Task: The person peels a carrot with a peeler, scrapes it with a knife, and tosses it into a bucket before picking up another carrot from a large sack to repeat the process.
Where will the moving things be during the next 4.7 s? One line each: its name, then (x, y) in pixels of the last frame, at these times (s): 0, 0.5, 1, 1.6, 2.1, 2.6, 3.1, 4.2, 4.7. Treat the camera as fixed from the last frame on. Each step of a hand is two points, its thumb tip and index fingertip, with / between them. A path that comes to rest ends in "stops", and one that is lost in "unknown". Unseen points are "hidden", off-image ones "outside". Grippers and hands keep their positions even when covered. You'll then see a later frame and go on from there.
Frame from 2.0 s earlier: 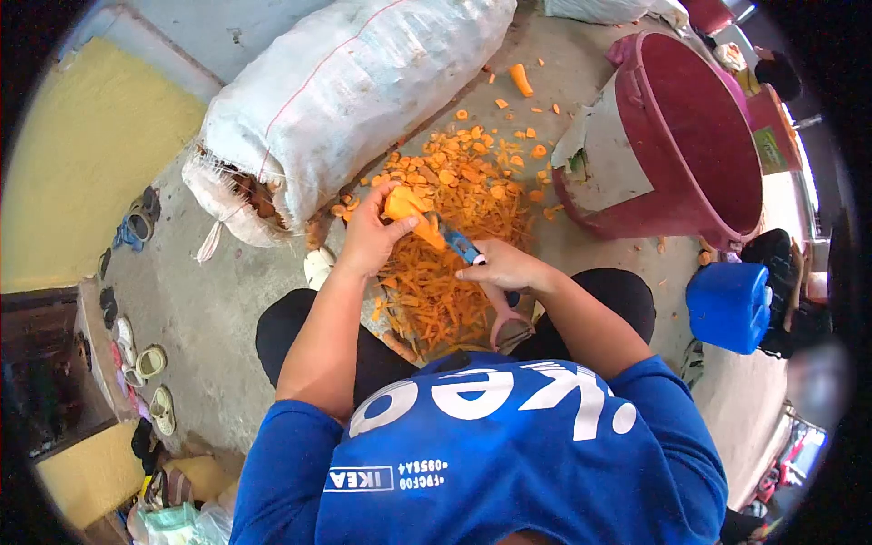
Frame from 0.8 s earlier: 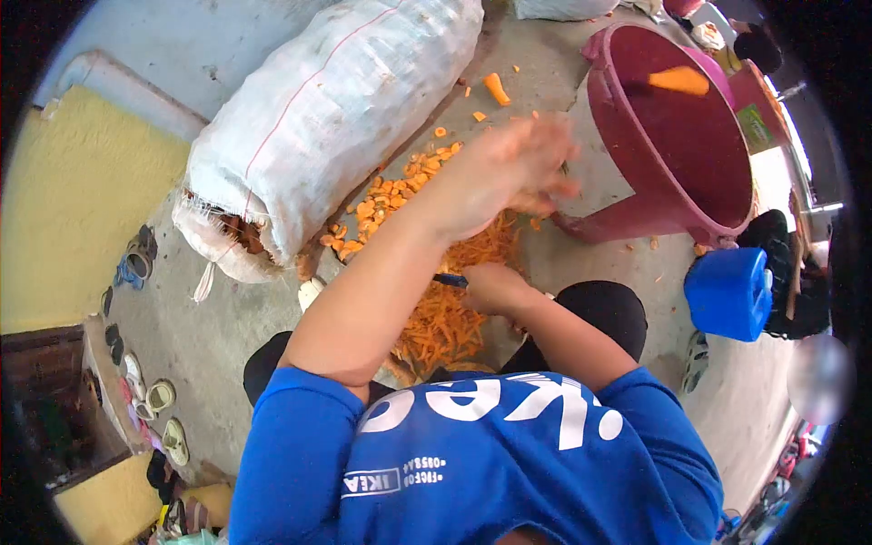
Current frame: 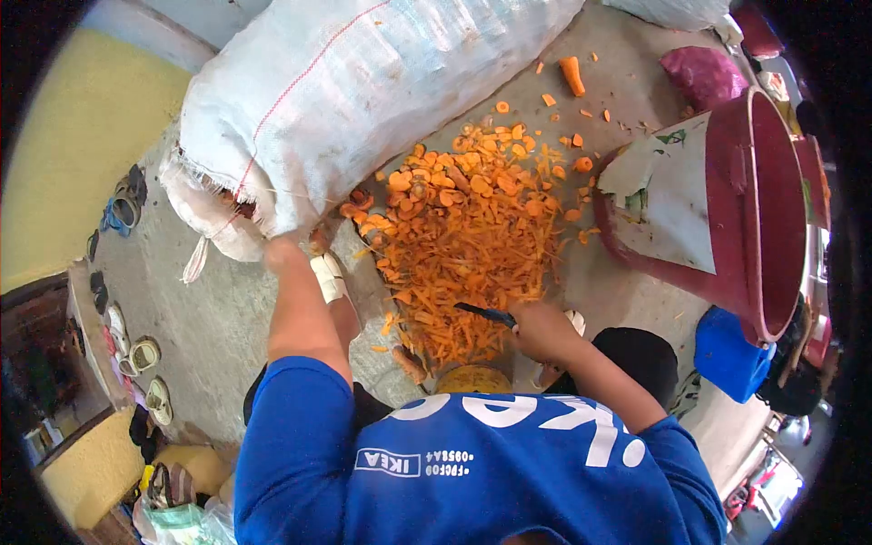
thick carrot: (322, 236) (323, 234) (395, 258) (463, 319) (508, 323) (512, 325) (512, 342) (506, 344) (517, 333)
blue-handled knife: (496, 316) (501, 313) (501, 303) (629, 284) (685, 240) (609, 267) (628, 228) (629, 233) (596, 253)
pink Y-shaped peeler: hidden hidden hidden (571, 367) (609, 300) (553, 362) (569, 304) (567, 317) (550, 349)
left hand: (296, 247)/(285, 245) (323, 232)/(312, 235) (378, 232)/(396, 236) (461, 312)/(482, 308) (512, 312)/(532, 320) (522, 318)/(538, 323) (521, 317)/(540, 324) (514, 322)/(535, 327) (520, 324)/(538, 329)
right hand: (512, 333)/(517, 317) (513, 332)/(522, 319) (513, 328)/(522, 314) (593, 308)/(595, 303) (655, 247)/(658, 250) (573, 290)/(583, 292) (608, 237)/(611, 242) (600, 251)/(606, 251) (572, 270)/(580, 275)

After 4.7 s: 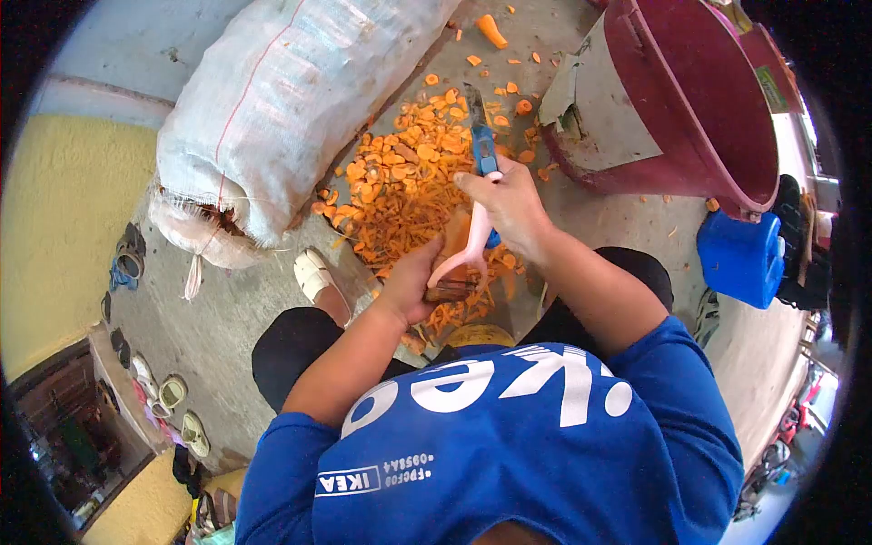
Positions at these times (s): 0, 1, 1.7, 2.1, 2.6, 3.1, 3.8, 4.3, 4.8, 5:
thick carrot: (455, 256) (448, 262) (452, 274) (452, 263) (449, 278) (454, 268) (444, 254) (447, 258) stops
blue-handled knife: (484, 150) (542, 109) (498, 134) (463, 158) (484, 143) (535, 110) (478, 147) (464, 160) (474, 150) (544, 104)
pink Y-shaped peeler: (471, 252) (496, 186) (478, 224) (463, 264) (472, 238) (496, 185) (469, 253) (464, 265) (469, 251) (497, 181)
right hand: (464, 171)/(477, 174) (513, 122)/(523, 132) (477, 155)/(488, 161) (446, 192)/(461, 197) (458, 165)/(474, 169) (509, 124)/(520, 135) (454, 172)/(467, 179) (440, 194)/(456, 197) (451, 177)/(466, 183) (512, 117)/(522, 126)

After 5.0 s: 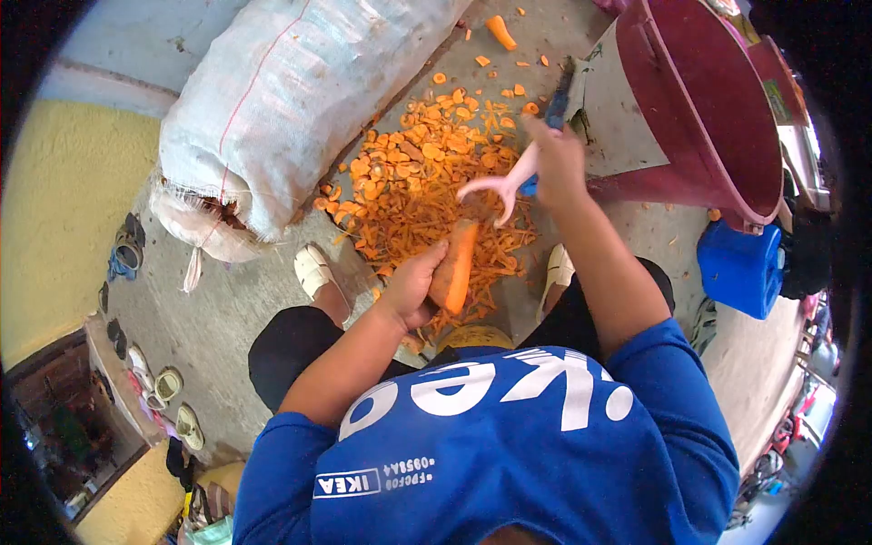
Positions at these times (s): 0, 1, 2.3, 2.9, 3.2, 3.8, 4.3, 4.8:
blue-handled knife: (556, 109) (504, 137) (473, 162) (552, 115) (484, 152) (557, 110) (541, 119) (490, 150)
pink Y-shaped peeler: (505, 184) (482, 233) (470, 265) (505, 183) (475, 255) (508, 182) (495, 200) (471, 257)
right hand: (523, 121)/(533, 130) (478, 156)/(493, 165) (451, 192)/(468, 198) (516, 121)/(529, 132) (461, 169)/(479, 174) (509, 126)/(526, 144) (505, 125)/(524, 145) (458, 173)/(479, 181)

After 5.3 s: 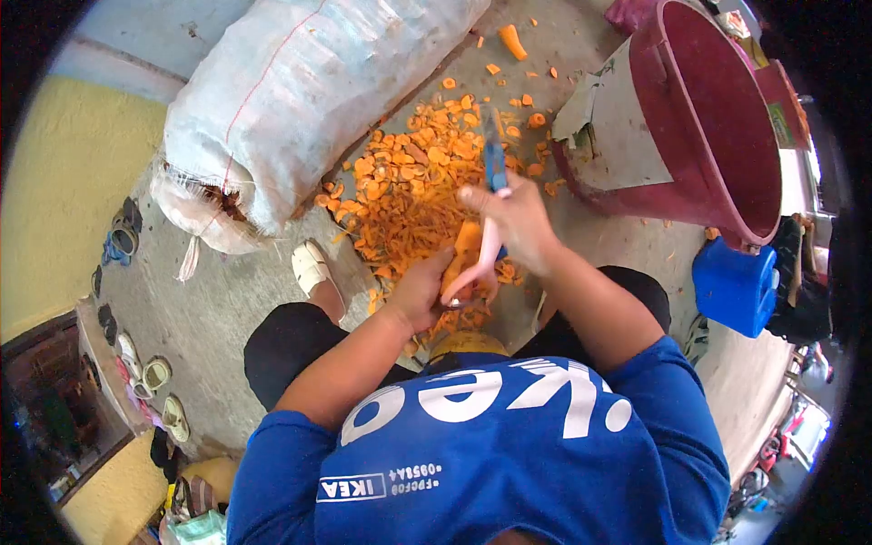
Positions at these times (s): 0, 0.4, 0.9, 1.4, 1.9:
blue-handled knife: (495, 163) (491, 169) (518, 148) (576, 123) (558, 130)
pink Y-shaped peeler: (482, 266) (480, 270) (494, 239) (519, 188) (510, 202)
right hand: (470, 183)/(489, 194) (468, 188)/(490, 196) (485, 163)/(508, 175) (540, 122)/(552, 143) (528, 128)/(537, 145)

